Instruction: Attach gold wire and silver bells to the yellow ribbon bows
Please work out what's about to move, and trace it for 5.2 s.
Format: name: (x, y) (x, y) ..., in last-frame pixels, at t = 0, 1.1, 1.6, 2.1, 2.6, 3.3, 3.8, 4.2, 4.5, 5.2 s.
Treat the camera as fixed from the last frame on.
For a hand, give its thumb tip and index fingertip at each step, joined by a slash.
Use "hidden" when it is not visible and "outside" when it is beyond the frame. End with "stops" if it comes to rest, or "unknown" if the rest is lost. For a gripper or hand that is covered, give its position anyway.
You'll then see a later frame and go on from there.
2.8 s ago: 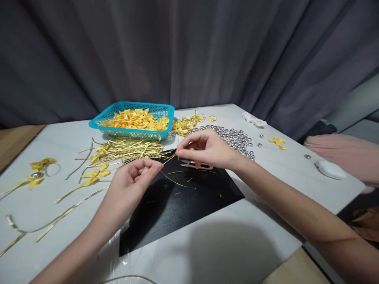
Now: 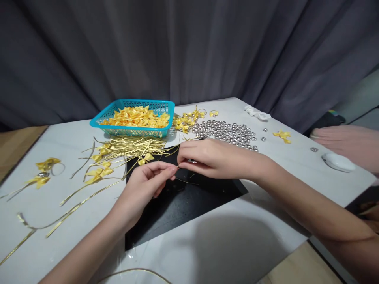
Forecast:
thin gold wire: (178, 166) (172, 163) (170, 163) (159, 159) (155, 157) (156, 158) stops
pink thread snips: hidden (180, 141) (178, 141) (167, 152) (161, 161) (162, 161) (162, 161) (163, 161) (163, 160) hidden
left hand: (179, 166)/(178, 172) (172, 161)/(167, 173) (171, 162)/(166, 172) (153, 155)/(152, 163) stops
right hand: (182, 164)/(184, 169) (166, 159)/(174, 162) (164, 153)/(178, 157) (170, 151)/(179, 167) (162, 164)/(171, 182) (161, 164)/(174, 179) (159, 165)/(176, 178) (164, 157)/(176, 174) (162, 159)/(178, 177) (177, 160)/(192, 166)

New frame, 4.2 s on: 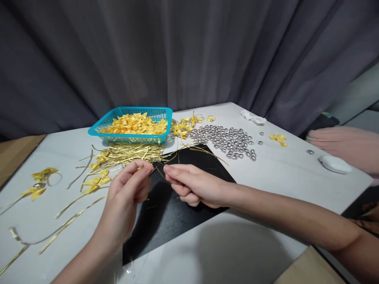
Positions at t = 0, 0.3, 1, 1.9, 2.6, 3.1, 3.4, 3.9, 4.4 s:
thin gold wire: (154, 168) (154, 168) (154, 169) (171, 174) (181, 156) (189, 158) (170, 180) (177, 182) (176, 183)
pink thread snips: (161, 170) (160, 169) hidden hidden (200, 166) stops
left hand: (154, 163)/(150, 173) (154, 163)/(150, 174) (154, 163)/(150, 173) (169, 170)/(167, 182) (167, 179)/(166, 184) (164, 179)/(166, 179) (169, 186)/(173, 184) (170, 188)/(175, 184) (171, 189)/(176, 188)
right hand: (162, 165)/(174, 182) (160, 167)/(176, 185) (175, 167)/(191, 173) (173, 177)/(169, 175) (197, 134)/(198, 136) (213, 140)/(211, 139) (169, 182)/(162, 170) (180, 181)/(175, 179) (181, 184)/(177, 183)

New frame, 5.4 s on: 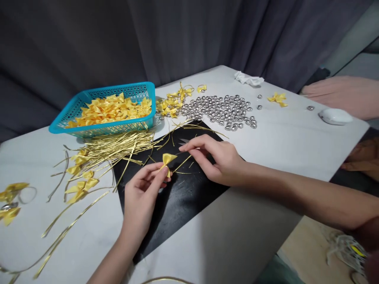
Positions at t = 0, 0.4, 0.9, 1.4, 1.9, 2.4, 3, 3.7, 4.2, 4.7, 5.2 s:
thin gold wire: (182, 163) (182, 164) (184, 163) (182, 164) (187, 168) (187, 171) (187, 171) (184, 167) (181, 169) (181, 173) (182, 175)
yellow ribbon bow: (168, 162) (182, 173) (186, 175) (183, 172) (178, 173) (178, 169) (177, 170) (177, 170) (175, 168) stops
left hand: (169, 167)/(166, 164) (184, 175)/(178, 167) (188, 180)/(180, 172) (185, 175)/(177, 171) (178, 173)/(170, 169) (178, 175)/(177, 169) (183, 174)/(178, 169) (175, 169)/(174, 167) (170, 167)/(168, 163) (174, 168)/(169, 163) (174, 169)/(169, 166)
right hand: (192, 151)/(185, 151) (186, 154)/(185, 159) (186, 154)/(186, 158) (187, 152)/(187, 154) (186, 155)/(186, 158) (184, 157)/(185, 159) (184, 157)/(184, 160) (188, 159)/(181, 164) (186, 162)/(182, 165) (189, 166)/(186, 168) (191, 170)/(186, 175)

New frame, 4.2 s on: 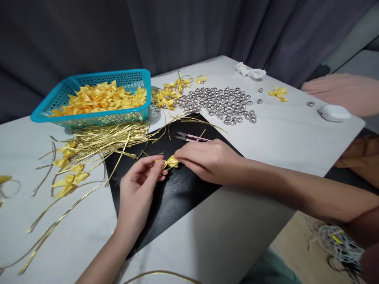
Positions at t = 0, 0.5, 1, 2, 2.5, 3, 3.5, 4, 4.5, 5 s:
thin gold wire: (176, 163) (176, 167) (177, 169) (178, 175) (181, 175) (185, 180) (178, 172) stops
yellow ribbon bow: (171, 163) (169, 161) (169, 161) (176, 162) (172, 169) (173, 179) (174, 164) (169, 165) stops
left hand: (165, 161)/(163, 157) (169, 162)/(164, 157) (169, 163)/(165, 160) (167, 184)/(177, 169) (166, 196)/(185, 178) unknown
right hand: (182, 156)/(178, 159) (186, 160)/(181, 162) (187, 164)/(182, 169) (186, 175)/(177, 176) (182, 177)/(180, 177) (185, 181)/(180, 182) (186, 172)/(178, 172) (183, 166)/(176, 168) (180, 165)/(172, 168) (184, 164)/(177, 171)

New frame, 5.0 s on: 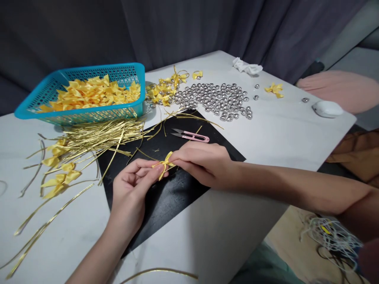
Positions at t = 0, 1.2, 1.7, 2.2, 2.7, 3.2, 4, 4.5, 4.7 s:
left hand: (165, 166)/(161, 165) (168, 167)/(163, 166) (170, 170)/(166, 168) (163, 184)/(171, 168) (164, 195)/(182, 175) (165, 195)/(175, 183) (165, 200)/(177, 179) (159, 189)/(172, 176) (162, 189)/(171, 180)
right hand: (179, 161)/(171, 168) (183, 168)/(174, 174) (181, 169)/(173, 174) (177, 165)/(167, 170) (176, 172)/(169, 179) (175, 173)/(171, 179) (179, 176)/(181, 188) (177, 173)/(169, 161) (175, 173)/(166, 173)

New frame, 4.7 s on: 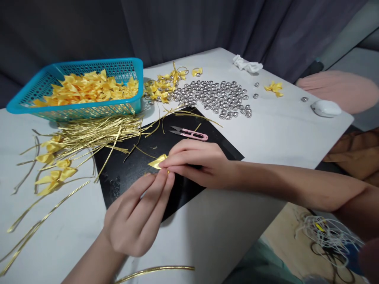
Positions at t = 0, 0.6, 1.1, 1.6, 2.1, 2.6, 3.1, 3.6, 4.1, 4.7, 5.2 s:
thin gold wire: hidden hidden hidden (195, 151) (200, 141) (200, 138) (186, 163) (194, 159) (194, 158) (191, 164) (190, 164)
yellow ribbon bow: (160, 163) (173, 165) (175, 169) (179, 164) (172, 159) (173, 158) (185, 172) stops
small silver bell: hidden hidden hidden hidden hidden hidden hidden hidden hidden (171, 138) (169, 148)
left hand: (160, 186)/(169, 177) (171, 191)/(182, 180) (171, 194)/(182, 182) (177, 191)/(185, 182) (162, 186)/(178, 168) (162, 181)/(174, 172) (178, 178)/(171, 156) (176, 168)/(179, 174) (174, 166)/(177, 169) (171, 159)/(172, 171) (171, 159)/(172, 171)
right hand: (173, 170)/(164, 170) (174, 156)/(176, 167) (172, 163)/(175, 175) (210, 89)/(206, 114) outside/(281, 48) (297, 1)/(278, 42) (175, 152)/(168, 150) (188, 116)/(183, 115) (201, 102)/(197, 104) (173, 140)/(167, 136) (170, 152)/(165, 147)

